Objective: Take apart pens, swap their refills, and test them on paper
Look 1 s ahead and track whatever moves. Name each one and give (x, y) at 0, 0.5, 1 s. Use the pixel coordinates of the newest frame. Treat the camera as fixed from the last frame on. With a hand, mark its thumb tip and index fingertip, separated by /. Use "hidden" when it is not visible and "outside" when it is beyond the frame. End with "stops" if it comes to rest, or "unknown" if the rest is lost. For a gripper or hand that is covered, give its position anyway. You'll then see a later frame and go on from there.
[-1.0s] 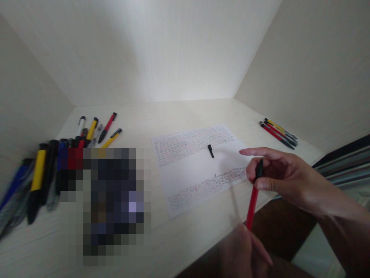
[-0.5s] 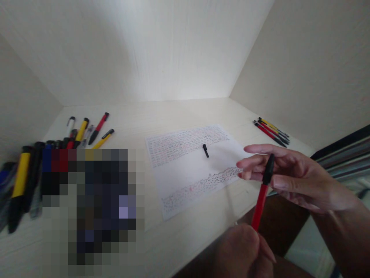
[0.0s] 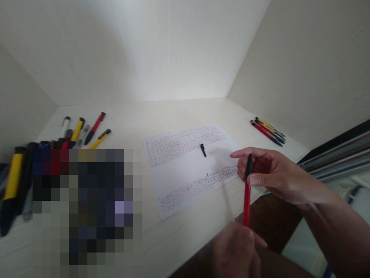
red pen barrel: (248, 205) (242, 204) (234, 201)
black pen grip with tapered tip: (249, 167) (242, 159) (218, 130)
right hand: (244, 179)/(232, 157) (242, 165)/(230, 144) (217, 134)/(214, 127)

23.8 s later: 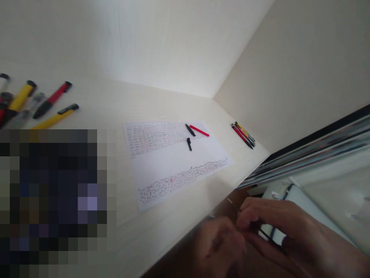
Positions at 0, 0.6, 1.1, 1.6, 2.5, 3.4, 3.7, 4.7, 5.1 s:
black pen grip with tapered tip: (190, 130) (190, 130) (190, 130) (190, 130) (190, 130) (190, 130) (190, 130) (197, 123) (224, 131)
thin pen refill: (267, 236) (282, 206) (271, 205) (267, 205) (266, 207) (274, 194) (277, 189) (221, 131) (217, 152)
left hand: (245, 242)/(246, 255) (228, 220)/(240, 241) (224, 219)/(238, 243) (228, 219)/(238, 242) (226, 219)/(239, 242) (230, 233)/(234, 259) (256, 197)/(257, 229) (215, 142)/(213, 150) (213, 153)/(210, 156)

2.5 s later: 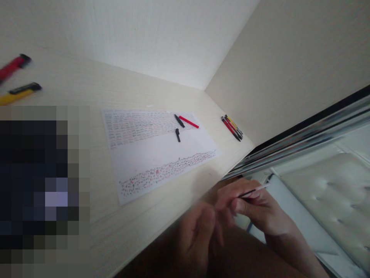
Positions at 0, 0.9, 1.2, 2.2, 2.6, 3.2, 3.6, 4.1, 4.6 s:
black pen grip with tapered tip: (179, 120) (179, 120) (179, 120) (186, 113) (213, 122) (211, 124) (221, 126) (216, 127) (216, 127)
thin pen refill: (249, 193) (257, 181) (260, 176) (210, 120) (206, 143) (204, 139) (200, 137) (196, 136) (196, 136)
left hand: (211, 206)/(223, 227) (214, 218)/(217, 241) (240, 184)/(239, 213) (203, 131)/(201, 139) (201, 143)/(198, 146) (209, 131)/(206, 138) (203, 138)/(197, 144) (198, 137)/(195, 141) (198, 138)/(197, 141)
right hand: (232, 206)/(218, 212) (226, 223)/(224, 220) (261, 196)/(259, 190) (192, 118)/(186, 116) (215, 121)/(211, 124) (210, 126)/(206, 129) (224, 123)/(219, 133) (219, 125)/(215, 134) (217, 127)/(214, 133)

